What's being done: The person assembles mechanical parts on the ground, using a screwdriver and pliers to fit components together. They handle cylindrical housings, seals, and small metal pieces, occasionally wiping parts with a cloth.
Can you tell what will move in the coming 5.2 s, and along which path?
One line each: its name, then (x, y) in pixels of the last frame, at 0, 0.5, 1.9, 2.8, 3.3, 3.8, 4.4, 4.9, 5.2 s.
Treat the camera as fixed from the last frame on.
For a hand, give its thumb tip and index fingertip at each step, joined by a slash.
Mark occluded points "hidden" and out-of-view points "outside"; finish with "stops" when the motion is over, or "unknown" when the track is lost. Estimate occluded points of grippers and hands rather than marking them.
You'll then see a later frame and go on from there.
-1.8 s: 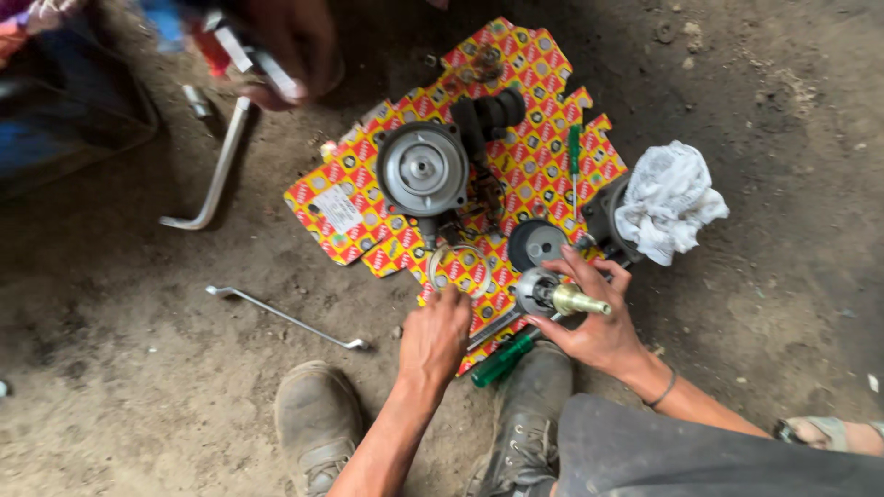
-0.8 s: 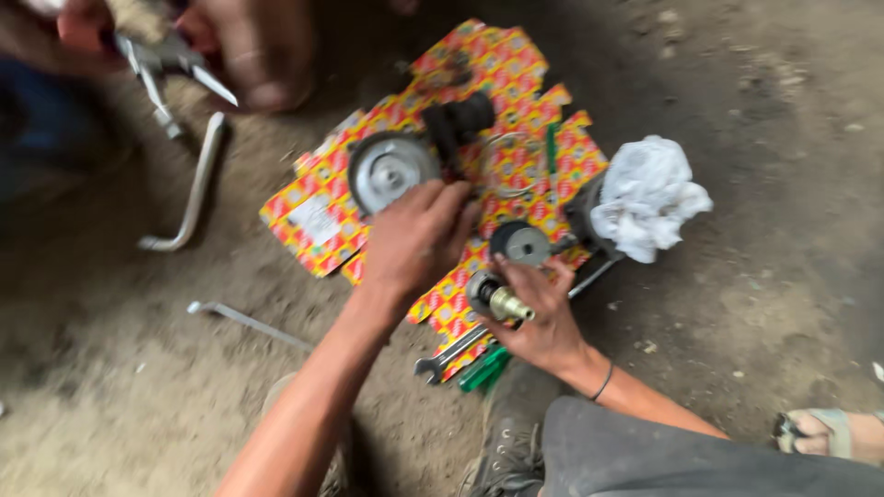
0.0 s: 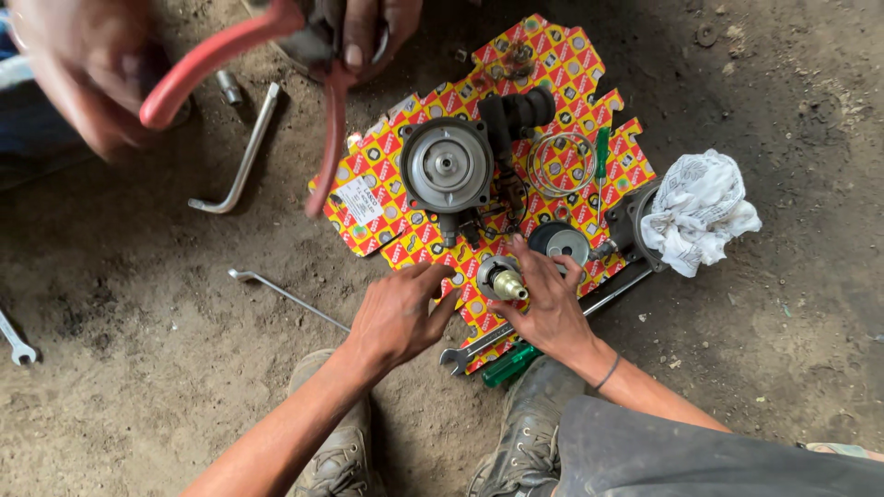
left hand: (456, 296)/(448, 273) (243, 409)/(232, 397) (378, 334)/(372, 327) (382, 329)/(373, 325) (401, 330)/(390, 327) (373, 333)/(365, 333) (475, 310)/(456, 305) (487, 275)/(484, 272) (485, 268)/(481, 259)
right hand: (490, 310)/(519, 237) (606, 362)/(596, 331) (514, 222)/(519, 214) (516, 285)/(511, 279) (530, 223)/(525, 243) (503, 203)/(503, 239) (503, 206)/(499, 244) (508, 205)/(509, 228) (516, 204)/(510, 222)

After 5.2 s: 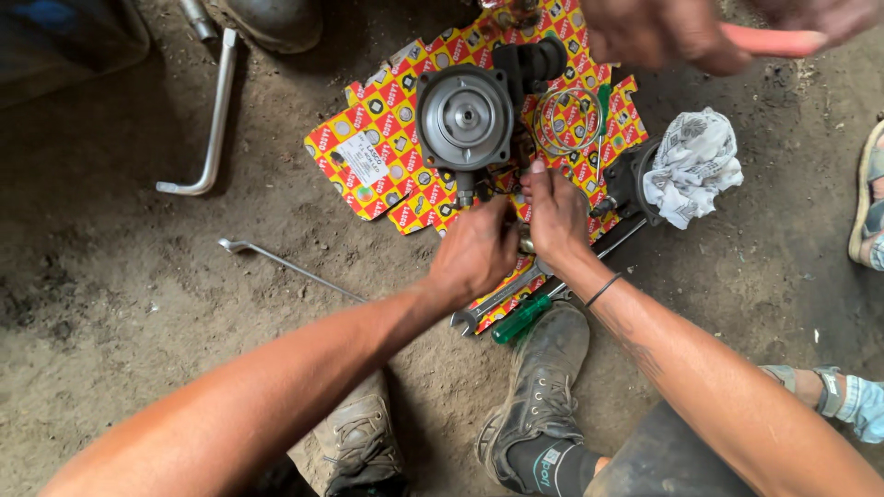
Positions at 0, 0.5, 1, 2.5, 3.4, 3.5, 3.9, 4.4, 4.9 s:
left hand: (511, 227)/(504, 218) (528, 257)/(502, 244) (515, 243)/(518, 235) (528, 256)/(499, 236) (515, 249)/(498, 242) (514, 251)/(497, 247) (507, 249)/(495, 243) (506, 247)/(492, 236) (517, 244)/(501, 234)
right hand: (540, 162)/(524, 182) (541, 164)/(518, 195) (546, 161)/(521, 199) (529, 185)/(525, 185) (531, 168)/(513, 200) (535, 166)/(513, 201) (535, 164)/(518, 200) (531, 165)/(512, 198) (536, 176)/(533, 194)

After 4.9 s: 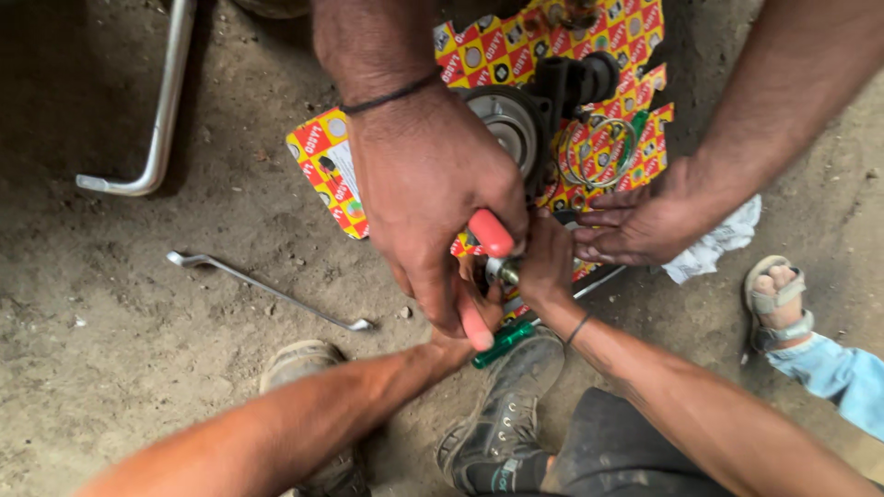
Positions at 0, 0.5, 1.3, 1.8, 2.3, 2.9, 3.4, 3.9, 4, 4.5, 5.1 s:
left hand: (506, 281)/(492, 264) (526, 259)/(509, 234) (512, 291)/(496, 269) (527, 327)/(498, 357) (513, 318)/(503, 362) (396, 458)/(382, 423) (371, 464)/(360, 449) (365, 469)/(358, 451) (364, 471)/(357, 451) (355, 465)/(350, 451) (364, 465)/(364, 445)
right hand: (541, 212)/(531, 223) (523, 222)/(544, 209) (580, 230)/(577, 216) (581, 227)/(583, 215) (589, 227)/(592, 209) (583, 230)/(578, 217) (582, 231)/(576, 216) stops

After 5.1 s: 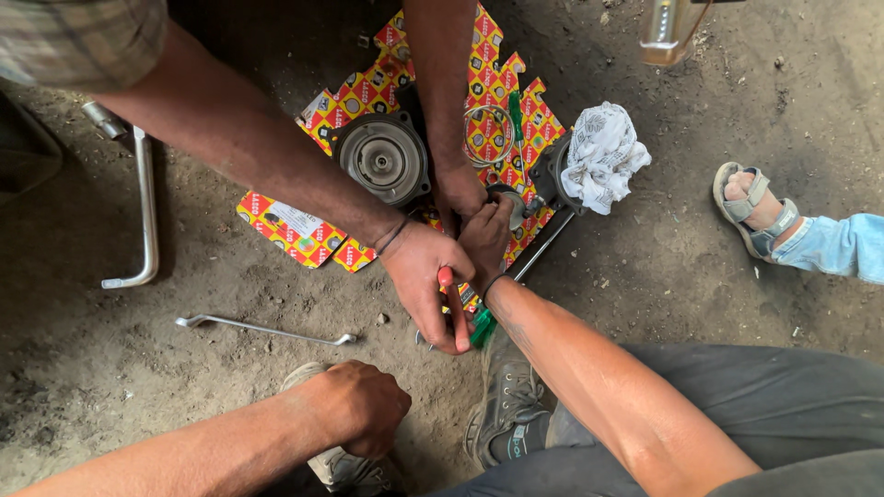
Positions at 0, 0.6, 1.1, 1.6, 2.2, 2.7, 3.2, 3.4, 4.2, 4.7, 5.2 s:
left hand: (375, 436)/(376, 425) (379, 436)/(380, 420) (376, 440)/(378, 419) (375, 435)/(379, 418) (424, 325)/(421, 319) unknown

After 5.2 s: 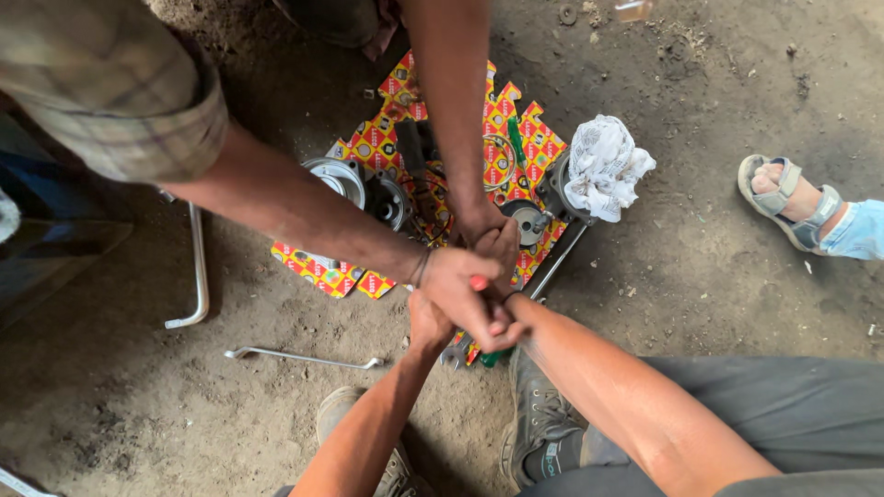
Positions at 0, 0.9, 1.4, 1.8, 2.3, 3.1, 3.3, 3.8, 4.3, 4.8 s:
left hand: (477, 288)/(469, 284) (463, 280)/(464, 268) (464, 279)/(464, 269) (493, 305)/(484, 315) (477, 277)/(486, 297) (491, 302)/(493, 342) (489, 300)/(489, 333) (485, 300)/(479, 309) (489, 287)/(478, 297) (457, 282)/(456, 299)
right hand: (512, 280)/(526, 328) (494, 220)/(496, 207) (493, 225)/(495, 210) (492, 223)/(493, 209) (491, 226)/(494, 212) (492, 221)/(494, 207) (493, 220)/(494, 205) (493, 221)/(494, 202) (495, 218)/(492, 208) (479, 210)/(480, 204)

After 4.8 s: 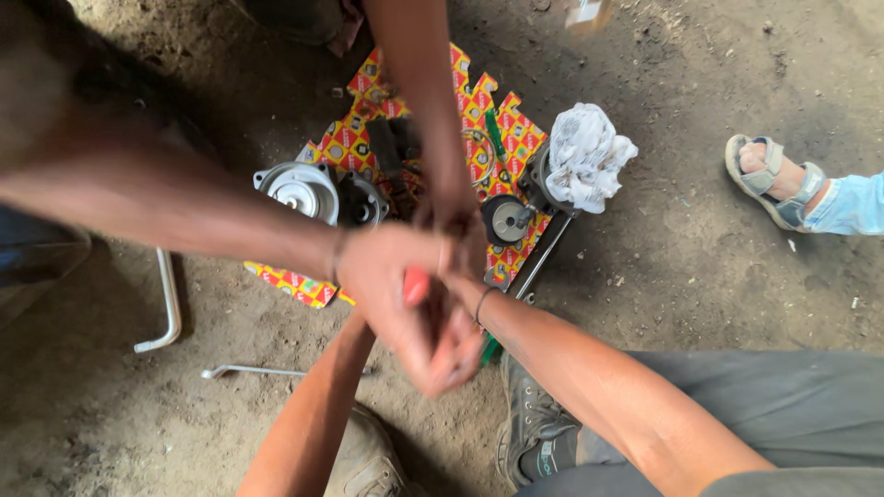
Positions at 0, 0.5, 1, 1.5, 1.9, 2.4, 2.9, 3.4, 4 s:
metal valve piston with brass stem: hidden (449, 274) (452, 272) (455, 268) (448, 262) (447, 263) (449, 266) (466, 266) (485, 234)
left hand: (439, 285)/(440, 302) (442, 271)/(441, 275) (449, 275)/(440, 273) (454, 271)/(434, 260) (465, 268)/(437, 267) (462, 270)/(436, 267) (460, 274)/(445, 271) (458, 268)/(452, 261) (504, 241)/(472, 213)
right hand: (459, 208)/(461, 201) (462, 211)/(459, 206) (464, 213)/(459, 210) (464, 213)/(460, 206) (456, 202)/(454, 203) (450, 209)/(449, 220) (452, 212)/(453, 220) (462, 217)/(453, 228) (511, 192)/(496, 201)

